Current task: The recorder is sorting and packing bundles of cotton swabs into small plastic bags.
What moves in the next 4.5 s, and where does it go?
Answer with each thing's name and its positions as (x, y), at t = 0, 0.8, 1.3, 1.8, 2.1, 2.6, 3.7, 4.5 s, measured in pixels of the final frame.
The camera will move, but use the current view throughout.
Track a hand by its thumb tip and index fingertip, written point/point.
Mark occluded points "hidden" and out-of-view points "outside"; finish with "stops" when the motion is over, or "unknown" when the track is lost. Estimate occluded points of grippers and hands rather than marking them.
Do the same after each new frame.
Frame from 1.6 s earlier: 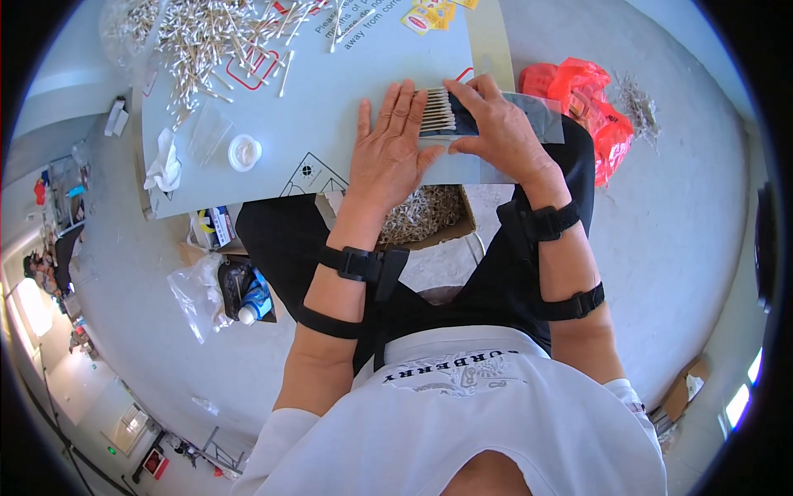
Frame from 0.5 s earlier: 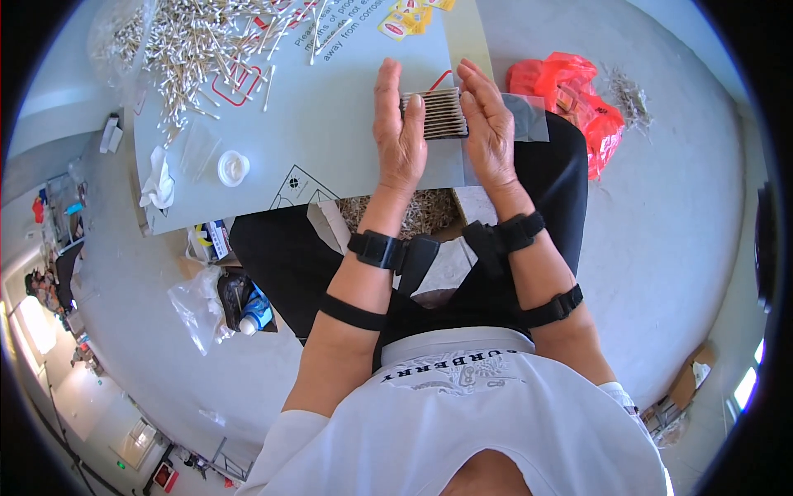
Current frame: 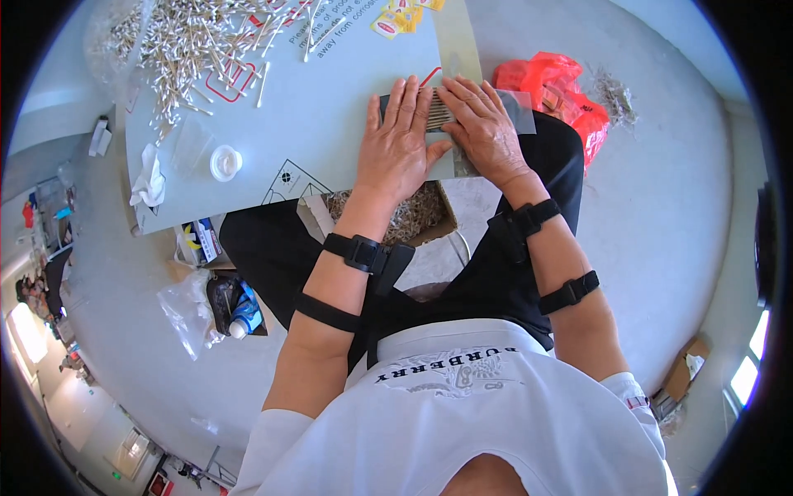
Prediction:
small clear plastic bag: (508, 112) (488, 101) (486, 103) (487, 109) stops
left hand: (446, 142)/(426, 88) (454, 134)/(431, 83) (464, 136)/(440, 87) (462, 134)/(446, 86) (449, 126)/(445, 84) (453, 129)/(444, 85) (484, 140)/(460, 86) (446, 139)/(443, 128)
right hand: (448, 125)/(443, 91) (462, 104)/(464, 99) (474, 105)/(480, 106) stops

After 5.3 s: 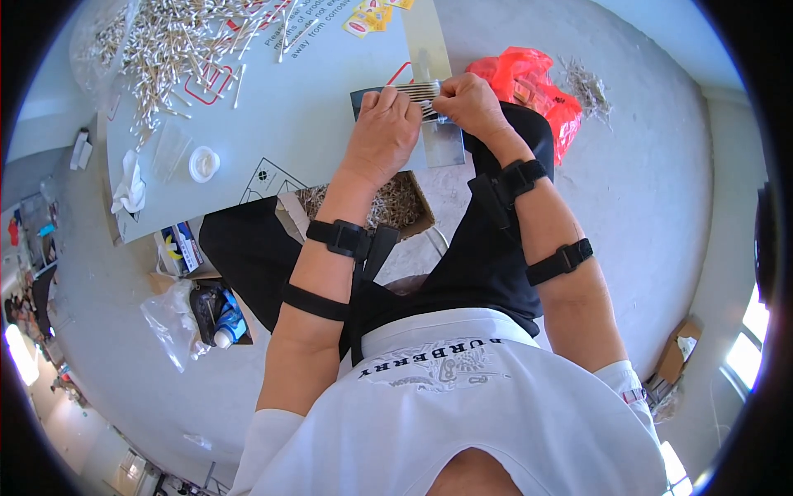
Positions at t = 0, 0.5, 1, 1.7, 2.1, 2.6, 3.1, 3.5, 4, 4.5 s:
bundle of cotton swabs: (414, 100) (414, 102) (416, 102) (431, 102) (426, 102) (426, 104) (433, 104) (423, 107) (442, 102) (427, 103)
left hand: (410, 122)/(409, 117) (437, 139)/(416, 86) (418, 106)/(386, 63) (421, 87)/(397, 56) (432, 104)/(408, 63) (434, 111)/(407, 65) (433, 83)/(404, 47) (389, 95)/(368, 68) (417, 97)/(380, 64) unknown
right hand: (435, 103)/(444, 105) (440, 100)/(450, 104) (489, 69)/(496, 69) (455, 84)/(448, 89) (446, 87)/(445, 90) (442, 122)/(435, 80) (435, 128)/(428, 81) (434, 129)/(427, 81) (489, 82)/(483, 85) (455, 84)/(445, 101)

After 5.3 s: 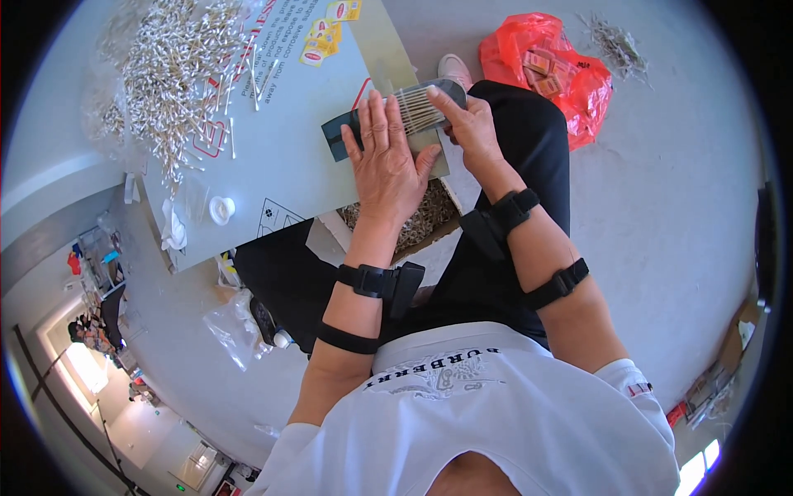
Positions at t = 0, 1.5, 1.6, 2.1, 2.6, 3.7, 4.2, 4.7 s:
small yellow label: (312, 55) (312, 55) (312, 55) (312, 55) (312, 55) (362, 110) (384, 119) (396, 116)
left hand: (433, 145)/(383, 97) (420, 145)/(365, 107) (420, 146)/(367, 109) (425, 146)/(370, 109) (359, 118)/(327, 93) (354, 105)/(345, 101) (372, 119)/(369, 112) (383, 114)/(379, 106)
right hand: (430, 91)/(430, 110) (447, 77)/(437, 101) (441, 78)/(433, 100) (431, 85)/(433, 100) (464, 76)/(455, 104) (428, 87)/(431, 93) (426, 89)/(426, 92) (425, 88)/(424, 93)

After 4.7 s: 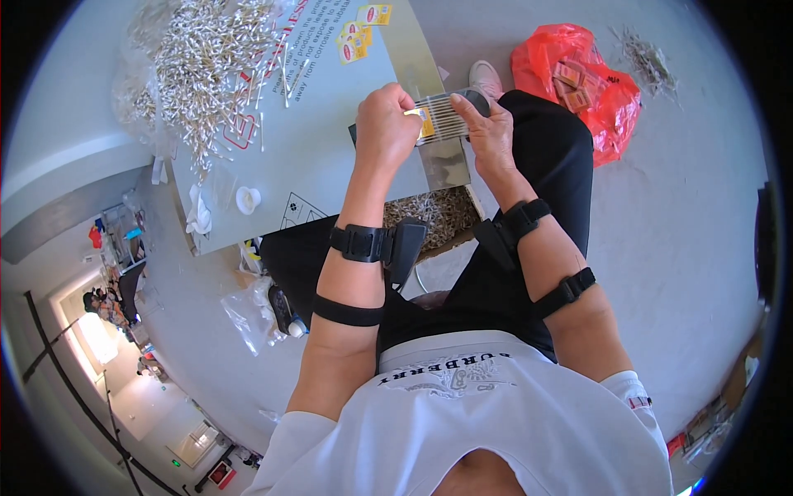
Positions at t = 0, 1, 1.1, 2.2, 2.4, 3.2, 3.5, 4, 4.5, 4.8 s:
small yellow label: (421, 123) (419, 127) (419, 126) (445, 114) stops
few loose cotton swabs: hidden hidden hidden hidden hidden (296, 78) (296, 78) (293, 75) (328, 114) (328, 117)
left hand: (409, 119)/(406, 111) (406, 123)/(403, 119) (407, 124)/(405, 119) (460, 137)/(437, 88) (460, 152)/(441, 99) (446, 148)/(398, 105) (394, 123)/(355, 97) (306, 86)/(295, 82) (326, 117)/(323, 114) (333, 123)/(331, 110)
right hand: (451, 96)/(451, 101) (449, 95)/(451, 99) (449, 95)/(451, 99) (460, 89)/(454, 98) (456, 92)/(452, 96) (457, 92)/(455, 95) (492, 88)/(492, 92) (403, 131)/(405, 120) (368, 126)/(351, 95) (357, 117)/(346, 85)

